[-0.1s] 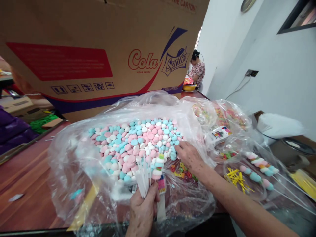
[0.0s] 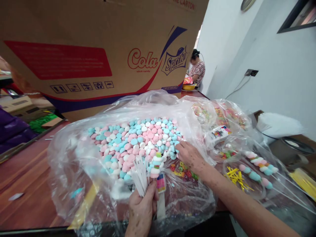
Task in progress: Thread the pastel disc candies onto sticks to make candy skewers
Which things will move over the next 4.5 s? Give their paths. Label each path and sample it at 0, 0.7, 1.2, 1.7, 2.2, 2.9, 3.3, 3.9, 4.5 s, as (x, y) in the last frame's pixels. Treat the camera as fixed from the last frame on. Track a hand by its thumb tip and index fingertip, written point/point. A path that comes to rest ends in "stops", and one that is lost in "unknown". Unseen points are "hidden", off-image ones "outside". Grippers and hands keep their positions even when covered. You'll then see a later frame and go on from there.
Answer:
bundle of white sticks: (141, 178) (141, 177) (143, 179) (144, 179) (143, 180) (142, 181) (142, 180) (145, 179) (158, 177)
pastel candy skewer: (156, 167) (156, 167) (158, 168) (158, 167) (158, 168) (159, 168) (158, 168) (160, 168) (170, 166)
green ring candy: (159, 155) (159, 155) (161, 155) (161, 155) (161, 155) (162, 157) (162, 156) (163, 157) (174, 159)
blue and pink disc candy: hidden hidden hidden hidden hidden hidden hidden (175, 158) (177, 150)
left hand: (157, 180)/(157, 198) (157, 179)/(156, 198) (158, 180)/(157, 197) (157, 181)/(157, 197) (158, 181)/(157, 198) (158, 181)/(158, 199) (159, 179)/(158, 198) (158, 180)/(157, 198) (165, 182)/(162, 198)
right hand: (180, 155)/(175, 153) (181, 161)/(175, 160) (184, 153)/(179, 152) (184, 160)/(178, 159) (179, 159)/(178, 158) (177, 160)/(175, 162) (178, 162)/(174, 162) (178, 160)/(174, 160) (179, 150)/(178, 147)

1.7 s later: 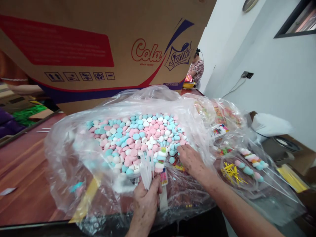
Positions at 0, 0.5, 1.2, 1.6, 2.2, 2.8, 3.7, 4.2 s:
bundle of white sticks: (147, 172) (146, 173) (145, 175) (145, 174) (147, 173) (160, 170) stops
pastel candy skewer: (160, 161) (160, 162) (160, 163) (160, 163) (161, 163) (172, 161) (170, 159) (169, 160)
green ring candy: (163, 149) (164, 150) (164, 151) (164, 151) (165, 151) (176, 153) (173, 152) (172, 153)
blue and pink disc candy: hidden hidden hidden hidden (176, 153) (181, 145) (178, 145) (174, 147)
left hand: (160, 174)/(159, 190) (161, 174)/(160, 191) (161, 174)/(160, 191) (162, 173)/(161, 190) (161, 173)/(159, 190) (167, 175)/(164, 190) (167, 175)/(165, 178) (167, 174)/(165, 177)
right hand: (184, 155)/(178, 154) (180, 154)/(178, 153) (178, 155)/(175, 157) (178, 157)/(174, 157) (179, 155)/(175, 155) (183, 145)/(181, 142) (179, 148)/(175, 142) (177, 151)/(171, 144)

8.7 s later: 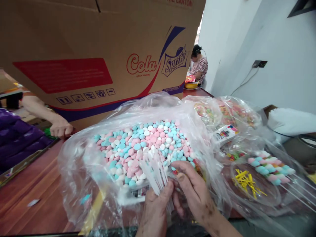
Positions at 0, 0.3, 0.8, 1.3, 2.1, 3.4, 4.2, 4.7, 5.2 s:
bundle of white sticks: (156, 176) (160, 178) (147, 178) (146, 181) (147, 182) (159, 179) (160, 179) (158, 181) (157, 183)
white skewer stick: (165, 174) (176, 167) (161, 174) (161, 175) (161, 175) (170, 173) (169, 171) (168, 174) (167, 181)
blue disc candy: hidden hidden hidden hidden (187, 152) (179, 155) (174, 157) (172, 159) (168, 168)
left hand: (173, 180)/(178, 200) (176, 185)/(179, 212) (162, 183)/(164, 192) (162, 184)/(163, 197) (161, 184)/(163, 196) (166, 187)/(166, 201) (165, 187)/(161, 205) (167, 187)/(167, 188) (168, 188)/(166, 188)
right hand: (179, 177)/(174, 168) (174, 173)/(176, 180) (186, 160)/(182, 163) (182, 164)/(176, 161) (190, 154)/(184, 152) (180, 154)/(178, 152) (175, 157)/(170, 152) (177, 162)/(169, 153) (172, 173)/(163, 164)

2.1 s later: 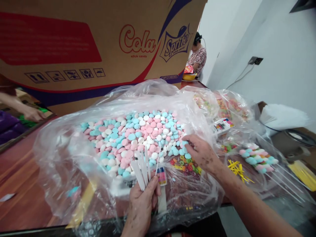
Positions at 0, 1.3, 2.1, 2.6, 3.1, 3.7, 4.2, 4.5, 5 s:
bundle of white sticks: (142, 172) (155, 169) (156, 170) (153, 172) (152, 174) (143, 175) stops
white skewer stick: (157, 166) (166, 164) (166, 162) (164, 165) (163, 171) (155, 171) stops
blue disc candy: (184, 143) (177, 146) (171, 148) (169, 150) (165, 159) (156, 167) stops
left hand: (157, 175)/(158, 186) (161, 177)/(161, 191) (161, 178)/(157, 196) (163, 177)/(162, 179) (164, 179)/(161, 178) (158, 176)/(156, 176) stops
right hand: (187, 145)/(181, 143) (179, 145)/(176, 143) (172, 148)/(167, 142) (174, 153)/(165, 144) (169, 164)/(160, 155) (186, 152)/(181, 153) (179, 163)/(177, 166) stops

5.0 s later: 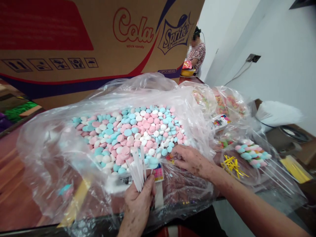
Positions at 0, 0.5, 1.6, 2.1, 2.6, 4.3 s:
right hand: (178, 160)/(174, 160) (178, 157)/(176, 160) (264, 128)/(259, 129) (212, 121)/(206, 122) (207, 124)/(202, 126) (207, 138)/(197, 139)

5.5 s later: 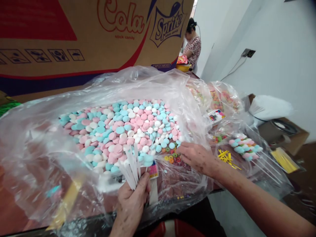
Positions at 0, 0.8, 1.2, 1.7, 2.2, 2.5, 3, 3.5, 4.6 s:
bundle of white sticks: (131, 169) (132, 169) (133, 169) (150, 164) (148, 164) (140, 167) (129, 169) (130, 169) (136, 168)
white skewer stick: (147, 165) (146, 165) (147, 165) (159, 158) (157, 158) (153, 161) (143, 165) (145, 164) (148, 163)
blue disc candy: (148, 161) (147, 160) (148, 161) (158, 161) (156, 161) (152, 162) (144, 162) (145, 162) (148, 162)
yellow ring candy: hidden hidden hidden (169, 139) (162, 146) (155, 155) (147, 154) (148, 154) (152, 154)
left hand: (149, 172)/(148, 173) (149, 172)/(148, 171) (149, 171)/(148, 172) (153, 172)/(155, 183) (153, 170)/(153, 184) (152, 173)/(148, 190) (145, 172)/(144, 174) (146, 171)/(146, 176) (147, 174)/(146, 186)
right hand: (181, 154)/(179, 157) (166, 159)/(166, 164) (168, 160)/(163, 159) (170, 142)/(169, 138) (167, 153)/(157, 148) (169, 150)/(161, 142) (171, 140)/(166, 139) (168, 144)/(163, 144) (170, 145)/(165, 146)

